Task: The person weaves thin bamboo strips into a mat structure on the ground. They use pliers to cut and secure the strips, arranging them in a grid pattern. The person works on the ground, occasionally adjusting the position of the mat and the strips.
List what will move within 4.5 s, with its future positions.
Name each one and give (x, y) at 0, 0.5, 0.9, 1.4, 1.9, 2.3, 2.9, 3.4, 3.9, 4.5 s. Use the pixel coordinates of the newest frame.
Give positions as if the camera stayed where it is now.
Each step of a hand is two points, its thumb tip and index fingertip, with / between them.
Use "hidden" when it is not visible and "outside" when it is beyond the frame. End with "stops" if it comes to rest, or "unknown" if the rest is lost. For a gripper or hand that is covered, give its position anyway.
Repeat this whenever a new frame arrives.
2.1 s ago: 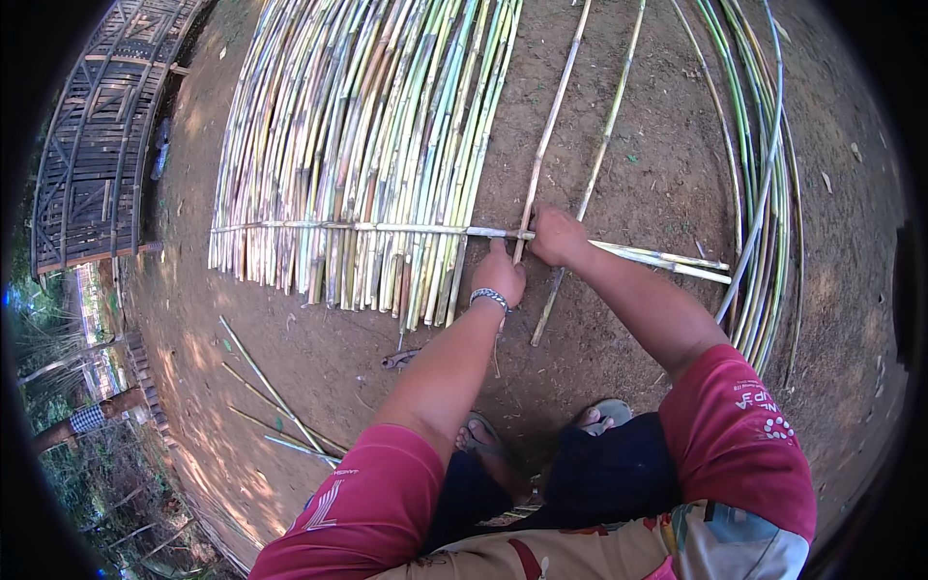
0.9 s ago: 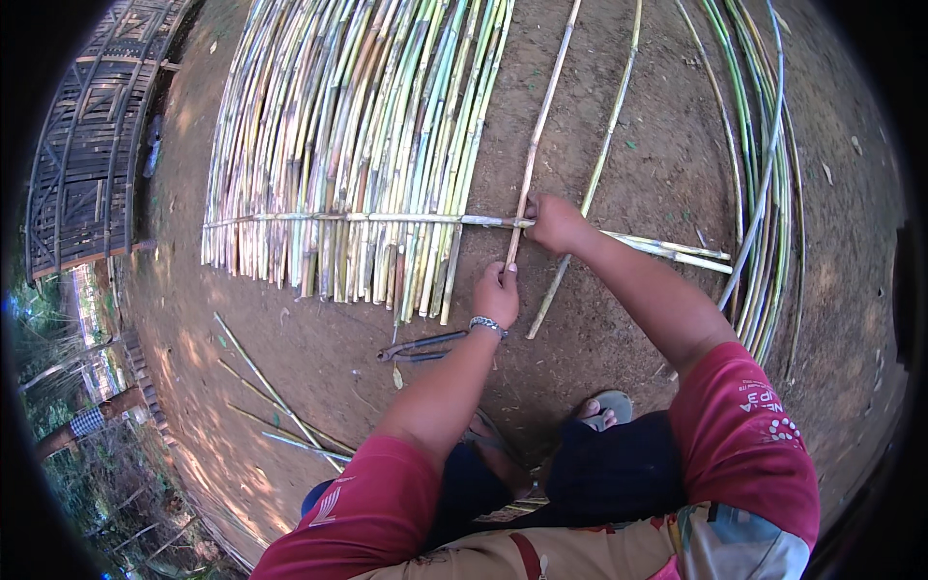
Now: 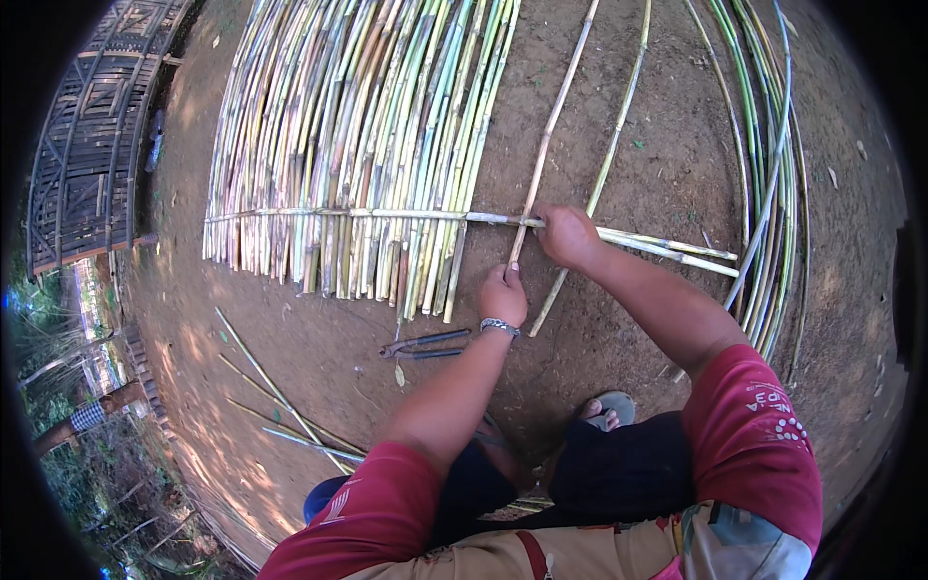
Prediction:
pinkish-tan bamboo stick: (552, 123) (548, 120) (543, 126) (536, 120) (526, 120) (522, 122) (514, 127) (528, 100) (515, 39) (497, 32)
left hand: (513, 266)/(511, 276) (523, 255)/(494, 240) (525, 255)/(490, 226) (515, 250)/(491, 229) (509, 245)/(489, 237) (502, 265)/(466, 238) (493, 274)/(444, 235) (483, 270)/(445, 237) (500, 270)/(453, 237) (496, 277)/(444, 240)
right hand: (543, 231)/(537, 221) (534, 228)/(542, 213) (543, 234)/(544, 211) (553, 229)/(540, 212) (532, 226)/(532, 215) (527, 230)/(528, 215) (519, 225)/(521, 222) (510, 215)/(510, 208) (505, 108)/(520, 92) (493, 111)/(499, 84)

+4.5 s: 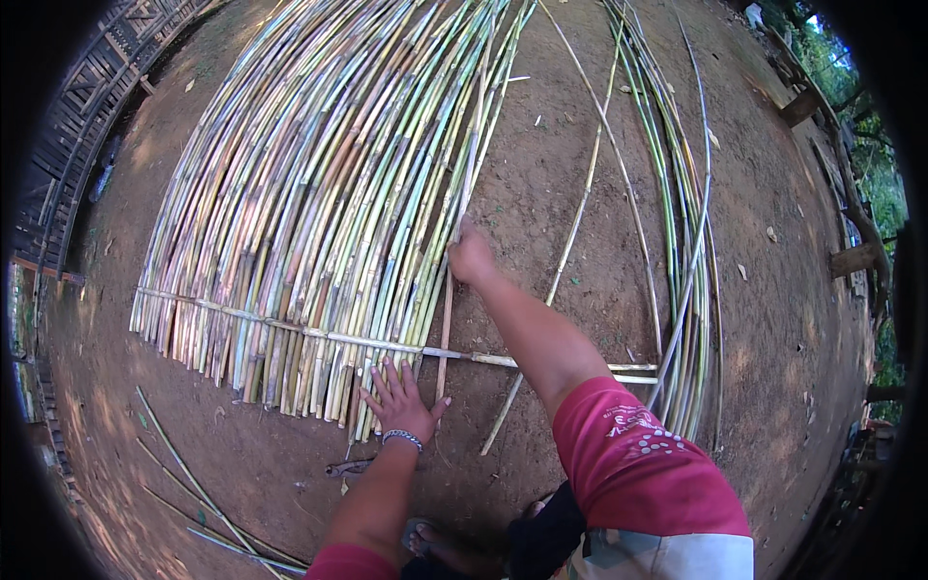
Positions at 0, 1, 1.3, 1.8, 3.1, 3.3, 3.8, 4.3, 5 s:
pinkish-tan bamboo stick: (470, 171) (467, 241) (456, 252) (445, 262) (459, 269) stops
yellow-green bamboo stick: (584, 203) (584, 203) (584, 203) (584, 203) (584, 203) (555, 289) (527, 279) (495, 280) (494, 280)
right hand: (449, 246)/(455, 218) (449, 307)/(461, 302) (447, 358)/(461, 335) (445, 348)/(436, 338) (449, 298)/(457, 295) (548, 283)/(557, 274) (503, 310)/(511, 307) (474, 318)/(480, 310) (466, 322)/(477, 314)

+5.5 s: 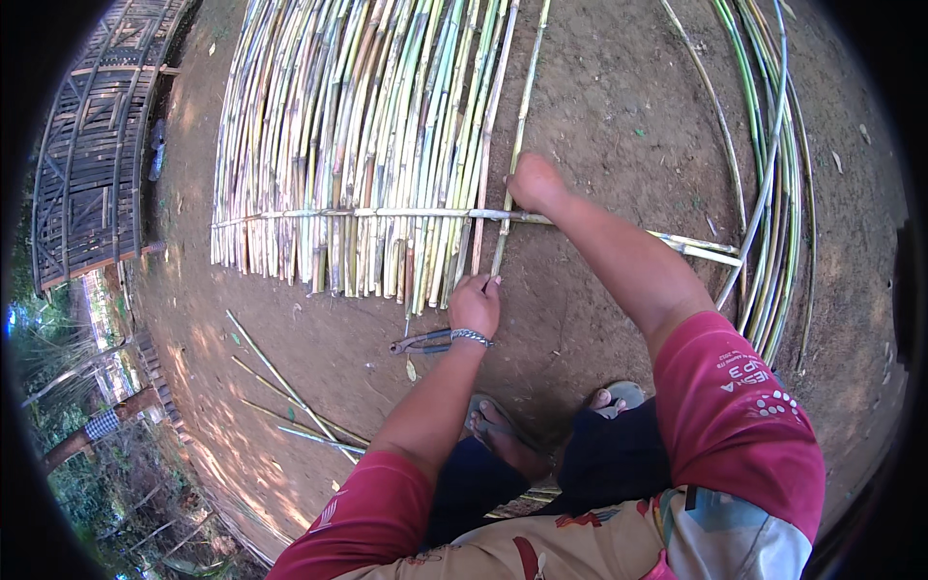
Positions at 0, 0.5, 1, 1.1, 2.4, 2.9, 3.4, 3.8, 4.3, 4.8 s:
yellow-green bamboo stick: (521, 128) (516, 122) (578, 36) (562, 43) (577, 24) (577, 21) (578, 26) (575, 27) (573, 27) (597, 18)
pale mottled bamboo stick: (725, 128) (725, 128) (725, 128) (725, 128) (782, 103) (765, 103) (752, 108) (751, 109) (746, 104) (753, 95)
left hand: (495, 279)/(488, 280) (490, 280)/(483, 286) (476, 274)/(469, 275) (472, 276)/(464, 278) (479, 272)/(468, 276) (478, 270)/(466, 274) (477, 270)/(466, 274) (477, 270)/(466, 274) (473, 271)/(464, 274) (491, 269)/(482, 271)
right hand: (515, 182)/(523, 182) (510, 181)/(511, 181) (525, 144)/(537, 136) (591, 117)/(605, 99) (769, 307)/(777, 295) (733, 312)/(741, 298) (718, 312)/(723, 301) (711, 309)/(714, 298) (732, 116)/(725, 129) (746, 127)/(747, 125)

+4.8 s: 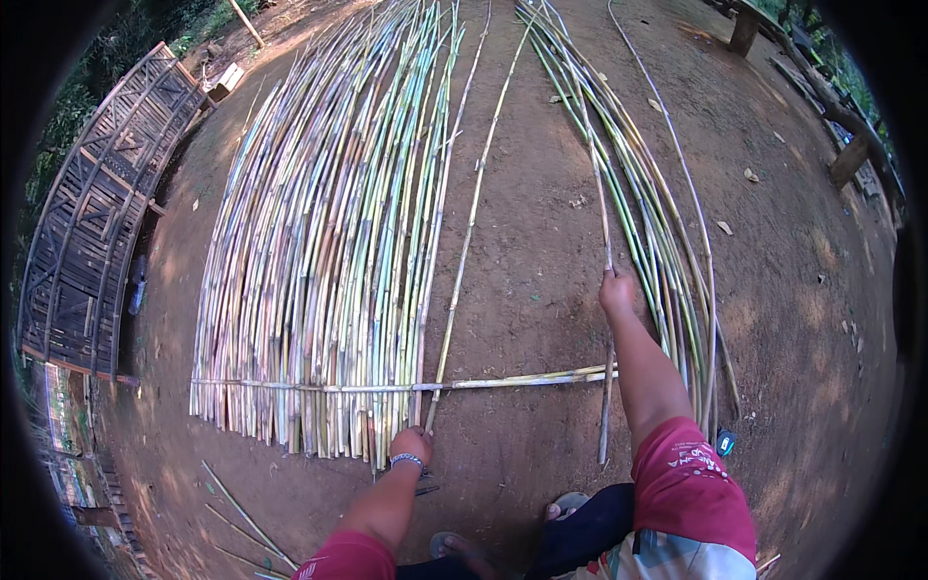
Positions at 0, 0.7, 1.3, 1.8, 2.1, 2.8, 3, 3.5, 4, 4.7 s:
yellow-green bamboo stick: (471, 225) (457, 236) (422, 241) (421, 273) (423, 310) (427, 320) stops
pale mottled bamboo stick: (606, 229) (566, 239) (472, 246) (484, 272) (451, 322) stops
dark metal pliers: (423, 486) (423, 486) (423, 486) (423, 486) (423, 486) (423, 486) (423, 486) (423, 486) (423, 486) (394, 504)
left hand: (430, 434)/(423, 437) (425, 437)/(418, 443) (436, 440)/(429, 448) (432, 452)/(423, 444) (435, 456)/(427, 461) (437, 440)/(437, 450) (431, 439)/(433, 452) (429, 439)/(434, 451) (430, 437)/(435, 448) (407, 521)/(396, 502)
right hand: (610, 257)/(613, 253) (563, 278)/(560, 285) (488, 286)/(491, 289) (499, 290)/(508, 278) (476, 337)/(478, 318) (432, 376)/(448, 373) (435, 394)/(444, 385) (438, 396)/(445, 383) (436, 394)/(441, 384) (447, 446)/(430, 426)

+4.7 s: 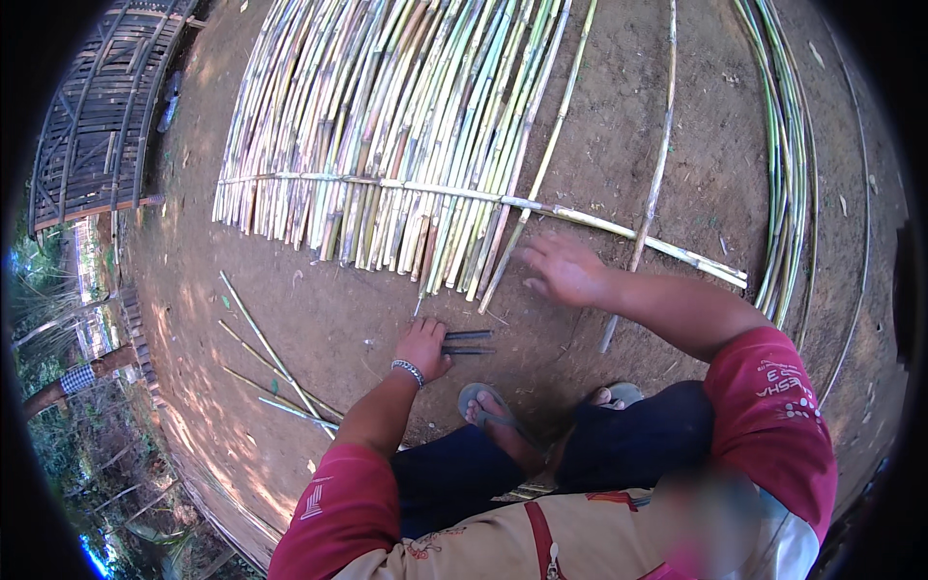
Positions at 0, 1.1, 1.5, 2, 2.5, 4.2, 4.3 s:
yellow-green bamboo stick: (555, 130) (566, 81) (543, 121) stops
dark metal pliers: (451, 342) (508, 235) (542, 231) (530, 227) (519, 357) (488, 360) (491, 356)
left hand: (446, 357)/(441, 331) (531, 301)/(508, 243) (534, 302)/(508, 241) (531, 303)/(507, 245) (469, 259)/(496, 236) (505, 239)/(524, 192) (504, 240)/(524, 192)
right hand: (534, 283)/(520, 252) (530, 225)/(514, 236) (561, 218)/(547, 221) (542, 213)/(532, 221) (567, 371)/(562, 342) (530, 369)/(528, 345) (531, 367)/(532, 344)

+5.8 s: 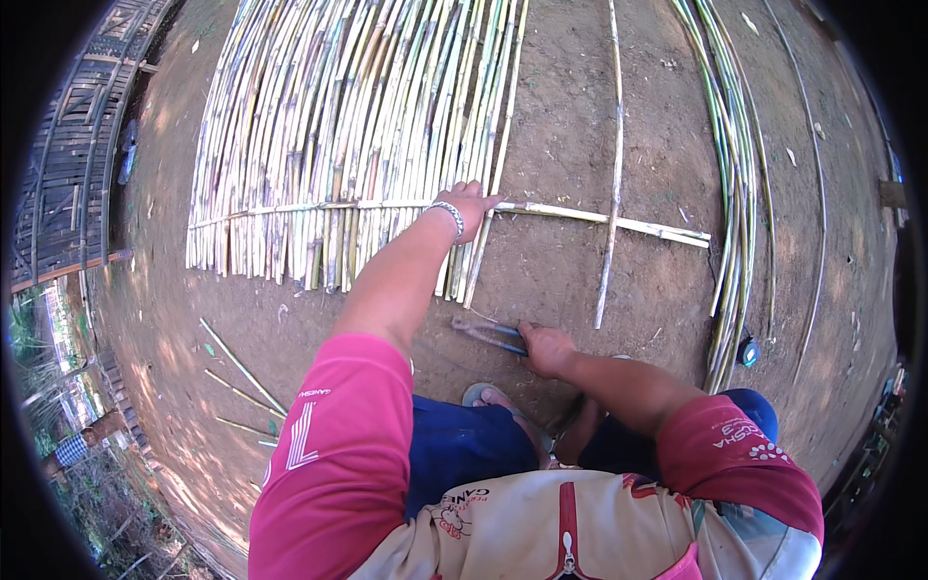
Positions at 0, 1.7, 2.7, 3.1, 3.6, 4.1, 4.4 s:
pale mottled bamboo stick: (619, 152) (695, 162) (572, 119) (563, 117) (537, 111) (526, 110) (530, 114)
dark metal pliers: (493, 335) (536, 334) stops
left hand: (466, 222)/(496, 198) (600, 218)/(604, 211) (538, 243)/(525, 251) (540, 244)/(535, 258) (516, 241)/(524, 266) (505, 251)/(501, 269) (503, 262)/(496, 277)
right hand: (532, 357)/(525, 334) (636, 288)/(644, 286) (562, 238)/(565, 232) (538, 197)/(552, 196) (525, 196)/(539, 196) (524, 214)/(525, 203) (524, 214)/(522, 201)

